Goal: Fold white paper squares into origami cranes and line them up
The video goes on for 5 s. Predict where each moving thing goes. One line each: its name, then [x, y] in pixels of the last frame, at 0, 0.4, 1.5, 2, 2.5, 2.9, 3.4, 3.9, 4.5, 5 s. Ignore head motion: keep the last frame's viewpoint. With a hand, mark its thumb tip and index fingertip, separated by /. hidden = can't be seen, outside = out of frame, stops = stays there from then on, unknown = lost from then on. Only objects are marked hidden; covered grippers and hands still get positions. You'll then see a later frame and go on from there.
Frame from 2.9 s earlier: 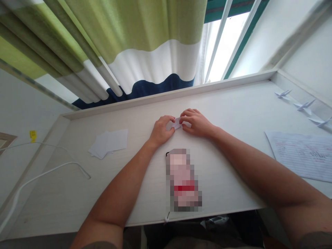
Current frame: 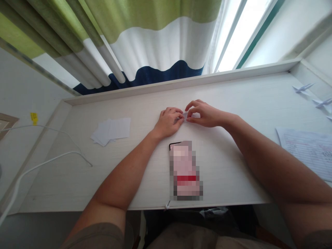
right hand: [186, 120]/[188, 122] [188, 120]/[189, 120] [189, 117]/[187, 116] [191, 114]/[188, 111] [188, 112]/[187, 111] [187, 112]/[186, 114] [189, 111]/[190, 114] [192, 112]/[191, 111] [193, 118]/[191, 119] [195, 117]/[192, 118]

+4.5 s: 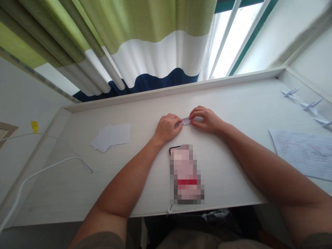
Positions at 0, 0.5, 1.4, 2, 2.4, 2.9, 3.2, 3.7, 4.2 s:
partly folded white paper crane: [186, 121] [187, 122] [190, 121] stops
left hand: [182, 123]/[183, 123] [182, 123]/[184, 123] [184, 124]/[187, 122] [183, 124]/[187, 123] [183, 124]/[188, 121] [183, 126]/[191, 127] [185, 126]/[191, 127] [183, 127]/[193, 126] [185, 128]/[194, 126]
right hand: [191, 122]/[190, 124] [194, 122]/[190, 123] [196, 120]/[193, 119] [196, 121]/[194, 123] [195, 119]/[194, 120] [197, 120]/[196, 122] [201, 122]/[197, 122] [199, 121]/[195, 122] [194, 121]/[191, 122]

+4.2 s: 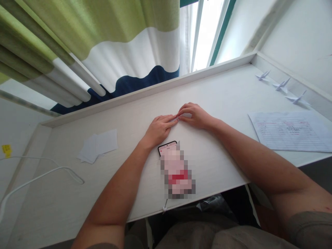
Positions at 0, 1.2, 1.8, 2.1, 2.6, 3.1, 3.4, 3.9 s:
partly folded white paper crane: [177, 118] [172, 120] [172, 120] [170, 120] [173, 120] [173, 120] [172, 121] [171, 125]
left hand: [171, 125]/[180, 122] [173, 125]/[172, 119] [170, 117]/[170, 119] [170, 116]/[168, 119] [174, 118]/[170, 115] [178, 122]/[175, 122] [178, 124]/[176, 128] [172, 129]/[172, 132]
right hand: [179, 117]/[176, 118] [174, 119]/[178, 120] [171, 117]/[173, 117] [171, 118]/[174, 120] [170, 118]/[171, 115] [170, 117]/[175, 120] [174, 117]/[173, 113] [175, 122]/[176, 123]

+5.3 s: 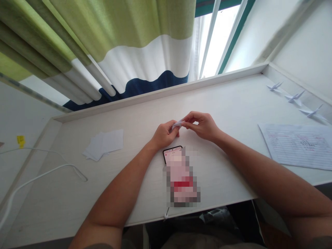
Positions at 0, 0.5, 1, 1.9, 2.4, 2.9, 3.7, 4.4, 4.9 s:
right hand: [179, 125]/[183, 124] [182, 124]/[182, 123] [184, 121]/[183, 121] [181, 122]/[182, 124] [189, 110]/[187, 117] [181, 121]/[184, 123] [181, 121]/[182, 129] [178, 124]/[179, 128] [180, 120]/[178, 123]

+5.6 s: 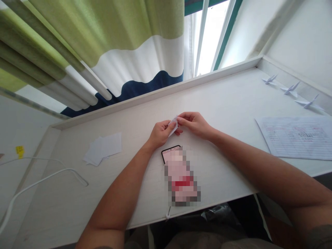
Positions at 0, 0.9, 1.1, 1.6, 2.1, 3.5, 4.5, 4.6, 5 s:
left hand: [179, 122]/[179, 129] [183, 128]/[181, 133] [183, 129]/[182, 134] [186, 132]/[181, 137] [185, 128]/[183, 134] [183, 126]/[182, 132] [180, 123]/[180, 127] [179, 122]/[180, 126] [184, 129]/[182, 129]
right hand: [175, 119]/[177, 123] [181, 112]/[177, 123] [175, 122]/[180, 127] [176, 119]/[177, 124] [178, 116]/[177, 122] [176, 120]/[181, 126] stops

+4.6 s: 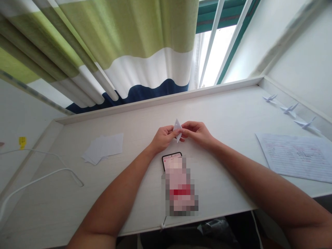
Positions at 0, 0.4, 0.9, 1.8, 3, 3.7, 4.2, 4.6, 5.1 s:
partly folded white paper crane: [178, 129] [179, 130] [181, 127] [183, 124] [179, 132] stops
left hand: [183, 130]/[183, 133] [187, 136]/[185, 136] [185, 134]/[180, 138] [180, 128]/[177, 124] [175, 132]/[178, 130] [177, 134]/[180, 135] stops
right hand: [179, 130]/[179, 132] [180, 128]/[182, 133] [181, 127]/[182, 130] [184, 123]/[186, 128] [181, 131]/[179, 131] [183, 137]/[180, 139] [182, 134]/[181, 137] [182, 132]/[183, 135] [182, 132]/[182, 132]

